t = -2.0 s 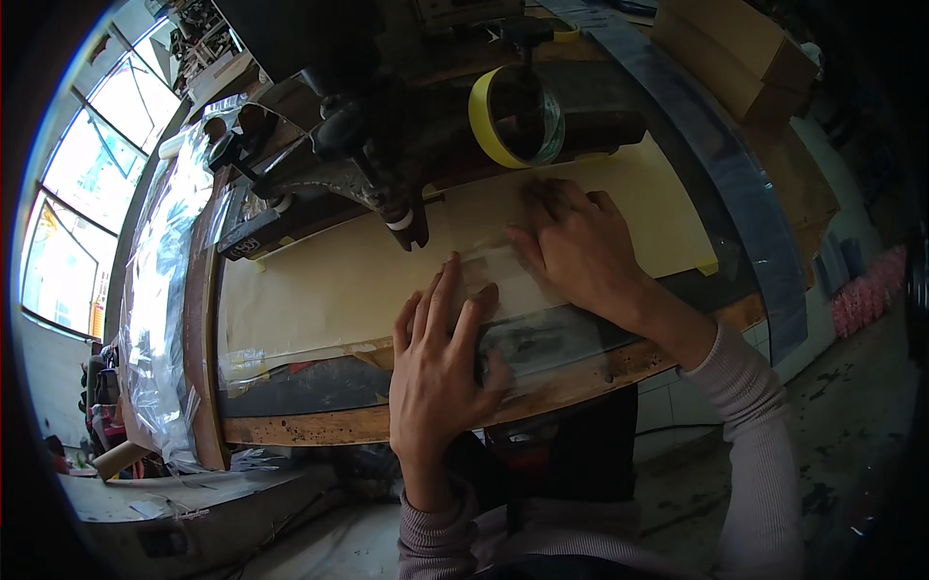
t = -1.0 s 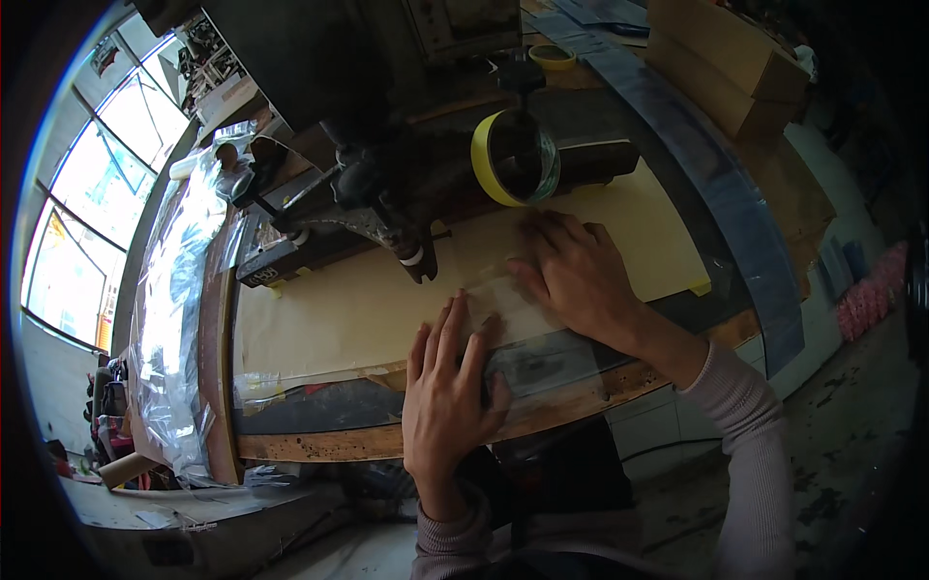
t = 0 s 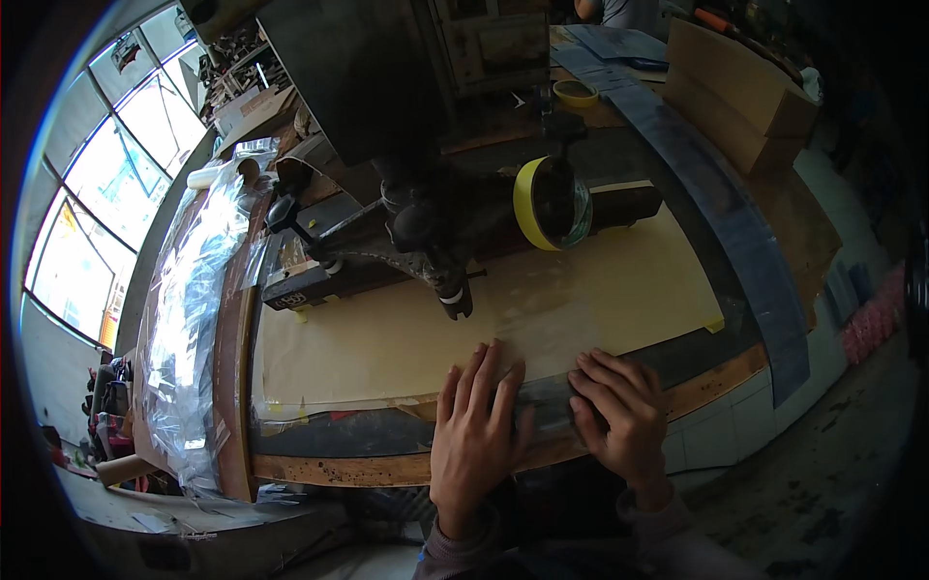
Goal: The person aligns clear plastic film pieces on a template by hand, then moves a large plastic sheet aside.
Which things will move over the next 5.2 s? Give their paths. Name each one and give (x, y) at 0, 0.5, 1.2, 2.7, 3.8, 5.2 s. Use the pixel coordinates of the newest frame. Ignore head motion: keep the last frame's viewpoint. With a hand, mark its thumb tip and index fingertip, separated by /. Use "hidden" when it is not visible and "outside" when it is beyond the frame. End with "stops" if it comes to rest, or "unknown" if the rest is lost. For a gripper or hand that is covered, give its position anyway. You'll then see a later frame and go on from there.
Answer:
clear plastic film piece: (540, 355) (542, 355) (543, 355) (547, 363) (549, 379) (550, 362)
right hand: (575, 401)/(579, 379) (575, 402)/(579, 380) (575, 403)/(579, 381) (574, 384)/(595, 336) (588, 382)/(587, 361) (553, 314)/(548, 266)

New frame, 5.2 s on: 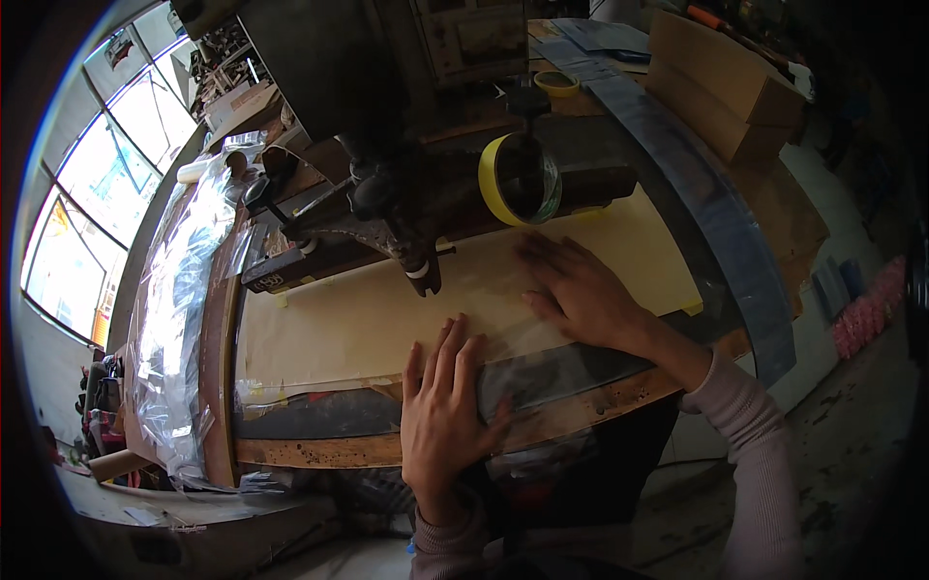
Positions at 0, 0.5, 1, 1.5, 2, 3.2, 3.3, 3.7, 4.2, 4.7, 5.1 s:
clear plastic film piece: (525, 345) (525, 345) (519, 348) (529, 371) (529, 374) (505, 397) (518, 402) (528, 397) (532, 429) (535, 427) (537, 378)
left hand: (502, 400)/(475, 339) (503, 401)/(478, 339) (513, 402)/(479, 348) (528, 415)/(499, 387) (526, 411)/(501, 388) (495, 407)/(443, 359) (498, 417)/(446, 360) (495, 422)/(513, 389) (481, 439)/(502, 414) (487, 438)/(472, 388) (510, 435)/(474, 378)
right hand: (528, 297)/(524, 250) (529, 296)/(525, 249) (534, 312)/(530, 278) (537, 322)/(530, 293) (538, 298)/(533, 296) (550, 393)/(539, 312) (555, 392)/(558, 309) (587, 393)/(608, 301) (589, 421)/(604, 361) (594, 420)/(588, 378) (595, 365)/(590, 314)

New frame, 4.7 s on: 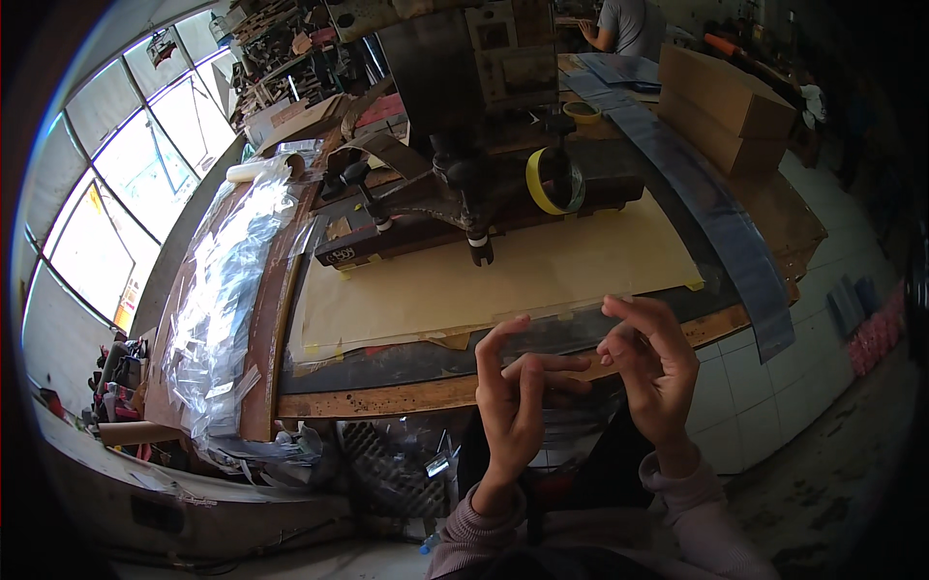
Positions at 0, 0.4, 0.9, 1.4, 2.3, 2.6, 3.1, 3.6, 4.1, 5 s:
clear plastic film piece: (569, 345) (569, 317) (557, 331) (560, 334) (564, 361) (587, 424) (555, 306) (544, 320) (549, 325) (556, 350)
left hand: (531, 354)/(520, 318) (546, 371)/(517, 326) (551, 381)/(533, 340) (564, 389)/(518, 338) (554, 420)/(493, 360) (560, 450)/(547, 403) (555, 355)/(549, 363) (543, 352)/(517, 348) (534, 347)/(511, 318) (565, 429)/(564, 431)
right hand: (614, 341)/(607, 301) (612, 301)/(606, 261) (574, 282)/(573, 262) (572, 295)/(571, 259) (584, 300)/(582, 291) (603, 324)/(590, 329) (554, 250)/(573, 223) (534, 316)/(549, 283) (535, 316)/(543, 268) (529, 314)/(535, 268)

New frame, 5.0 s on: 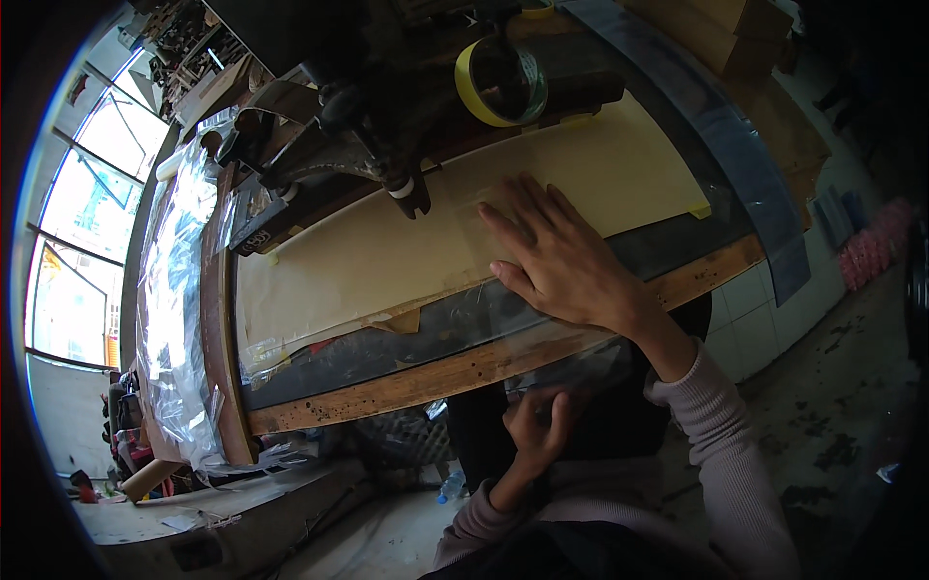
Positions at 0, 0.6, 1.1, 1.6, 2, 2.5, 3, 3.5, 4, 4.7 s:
clear plastic film piece: (534, 302) (535, 296) (539, 293) (536, 291) (536, 290) (534, 287) (530, 287) (506, 307) (519, 264) (521, 271)
left hand: (557, 390)/(556, 390) (551, 382)/(551, 379) (548, 379)/(551, 370) (545, 379)/(551, 370) (543, 378)/(551, 369) (543, 380)/(549, 374) (540, 395)/(531, 380) (451, 394)/(452, 390) (511, 376)/(507, 359) (507, 387)/(507, 364)
right hand: (493, 264)/(492, 203) (482, 245)/(485, 187) (482, 233)/(479, 178) unknown

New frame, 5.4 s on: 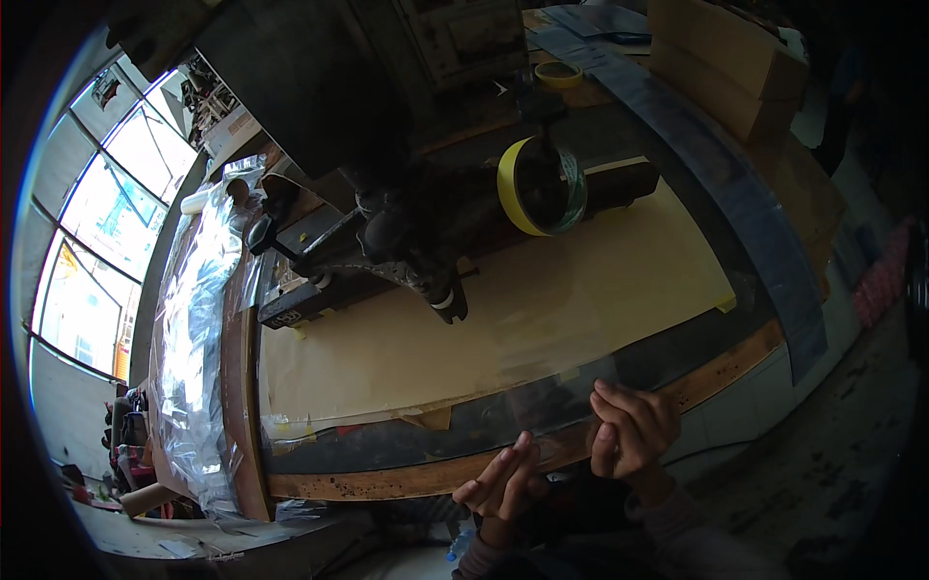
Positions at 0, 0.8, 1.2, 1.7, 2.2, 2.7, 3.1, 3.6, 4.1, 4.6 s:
clear plastic film piece: (549, 370) (550, 370) (549, 369) (534, 375) (572, 365) (604, 372) (597, 371) (589, 357) (558, 342) (559, 348)
left hand: (529, 474)/(531, 450) (528, 474)/(531, 450) (530, 472)/(532, 451) (528, 438)/(473, 410) (550, 415)/(470, 373) (586, 388)/(547, 336) (535, 391)/(551, 368) (516, 352)/(541, 326) (517, 371)/(536, 344) (523, 405)/(547, 381)
right hand: (602, 424)/(598, 394) (604, 423)/(597, 395) (605, 422)/(599, 397) (599, 415)/(597, 397) (644, 336)/(650, 336) (644, 332)/(649, 330) (644, 333)/(650, 330) (643, 333)/(648, 332) (570, 281)/(556, 249) (566, 282)/(552, 243)

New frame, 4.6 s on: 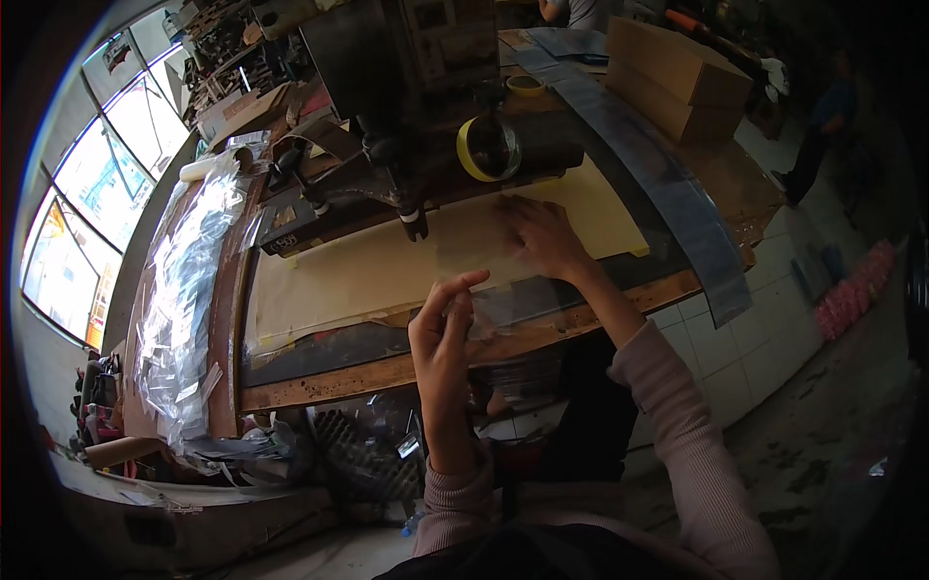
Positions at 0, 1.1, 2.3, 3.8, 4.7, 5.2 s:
clear plastic film piece: (496, 275) (508, 318) (496, 301) (501, 284) stops
left hand: (461, 293)/(480, 277) (499, 408)/(510, 380) (495, 385)/(461, 301) (485, 281)/(483, 240) (498, 283)/(485, 246) (496, 273)/(482, 227)
right hand: (508, 238)/(498, 206) (519, 274)/(504, 251) (530, 299)/(528, 276) (507, 224)/(501, 210) (519, 231)/(518, 220) (512, 228)/(511, 215)

